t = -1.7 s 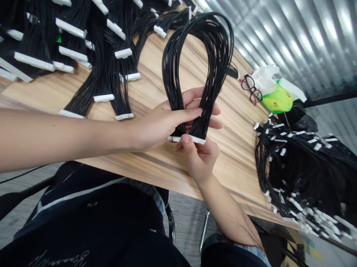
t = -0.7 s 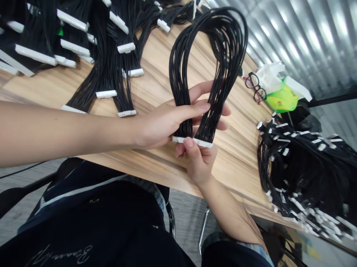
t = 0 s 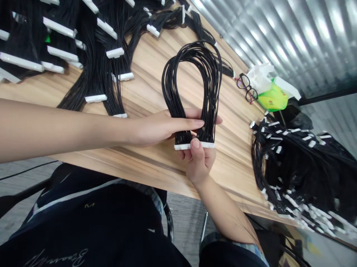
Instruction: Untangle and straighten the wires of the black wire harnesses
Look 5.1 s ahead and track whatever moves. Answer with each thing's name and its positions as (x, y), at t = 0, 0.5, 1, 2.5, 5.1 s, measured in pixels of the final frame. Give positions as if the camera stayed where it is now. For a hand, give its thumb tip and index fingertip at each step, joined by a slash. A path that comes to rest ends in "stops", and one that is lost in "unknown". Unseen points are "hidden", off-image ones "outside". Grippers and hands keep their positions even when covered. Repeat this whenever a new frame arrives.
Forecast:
black wire harness with white connectors: (193, 93) (205, 90) (205, 105) (217, 102) (202, 105)
left hand: (208, 122)/(226, 123) (204, 104)/(218, 104) (186, 119)/(180, 129) unknown
right hand: (194, 140)/(182, 154) (185, 141)/(176, 155) (203, 136)/(189, 151) (208, 145)/(192, 152) (201, 140)/(189, 151)

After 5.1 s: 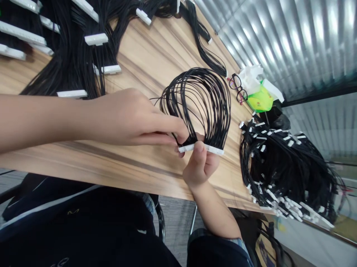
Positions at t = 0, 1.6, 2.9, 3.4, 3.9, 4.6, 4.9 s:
black wire harness with white connectors: (197, 108) (191, 110) (199, 111) (195, 114) (201, 110) (209, 108) (205, 109)
left hand: (177, 136)/(177, 137) (169, 139)/(154, 132) (160, 137)/(179, 137) (174, 141)/(168, 138) (162, 158)/(156, 146) (163, 104)/(151, 102) unknown
right hand: (196, 145)/(182, 156) (191, 143)/(180, 154) (199, 146)/(184, 156) (186, 148)/(177, 152) (207, 143)/(189, 153) (204, 147)/(190, 154) (205, 147)/(191, 154)

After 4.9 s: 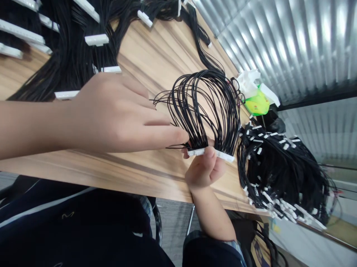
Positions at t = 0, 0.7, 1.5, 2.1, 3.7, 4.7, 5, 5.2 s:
black wire harness with white connectors: (205, 113) (196, 114) (195, 114) (201, 112) (173, 133) (185, 123) (194, 115) (196, 117)
right hand: (204, 150)/(190, 157) (200, 147)/(184, 156) (193, 150)/(178, 159) (203, 154)/(190, 151) (174, 164)/(166, 166) (193, 148)/(178, 159) (202, 143)/(186, 157) (200, 145)/(184, 154)

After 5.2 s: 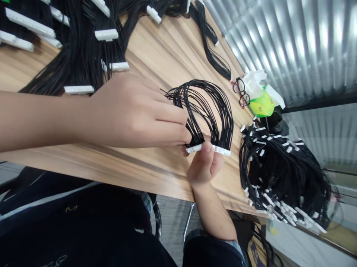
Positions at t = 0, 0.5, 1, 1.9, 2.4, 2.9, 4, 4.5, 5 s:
black wire harness with white connectors: (203, 115) (203, 116) (202, 113) (204, 113) (205, 115) (199, 116) (201, 105) (171, 128) (146, 163)
left hand: (175, 137)/(178, 134) (180, 135)/(185, 134) (175, 174)/(155, 154) (182, 129)/(179, 134) (179, 127)/(189, 139) unknown
right hand: (206, 144)/(189, 152) (205, 144)/(189, 155) (205, 140)/(186, 153) (209, 143)/(191, 152) (209, 144)/(192, 153) (199, 145)/(185, 155) (194, 150)/(183, 149) (183, 159)/(174, 160) (177, 183)/(171, 190)

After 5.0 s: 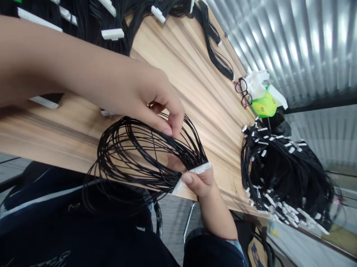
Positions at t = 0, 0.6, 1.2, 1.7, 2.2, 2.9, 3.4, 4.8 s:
black wire harness with white connectors: (151, 159) (153, 164) (146, 158) (144, 165) (181, 126) (203, 112) (200, 114) (200, 113)
left hand: (181, 139)/(177, 129) (180, 140)/(181, 149) (177, 141)/(182, 151) (179, 148)/(183, 157) (190, 98)/(191, 105) (180, 123)/(192, 128) (188, 128)/(181, 129) (172, 122)/(187, 130)
right hand: (181, 179)/(174, 186) (184, 175)/(172, 181) (170, 171)/(170, 182) (173, 172)/(172, 179) (202, 144)/(188, 151) (211, 133)/(194, 147) (199, 137)/(185, 149) (208, 140)/(191, 151)

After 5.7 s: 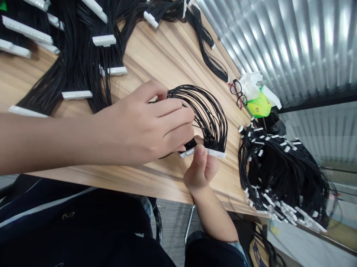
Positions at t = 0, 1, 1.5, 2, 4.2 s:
black wire harness with white connectors: (199, 119) (197, 119) (199, 119) (186, 117) (194, 120)
right hand: (195, 147)/(181, 148) (205, 147)/(188, 157) (190, 148)/(180, 150) (202, 146)/(184, 155) (191, 148)/(179, 160)

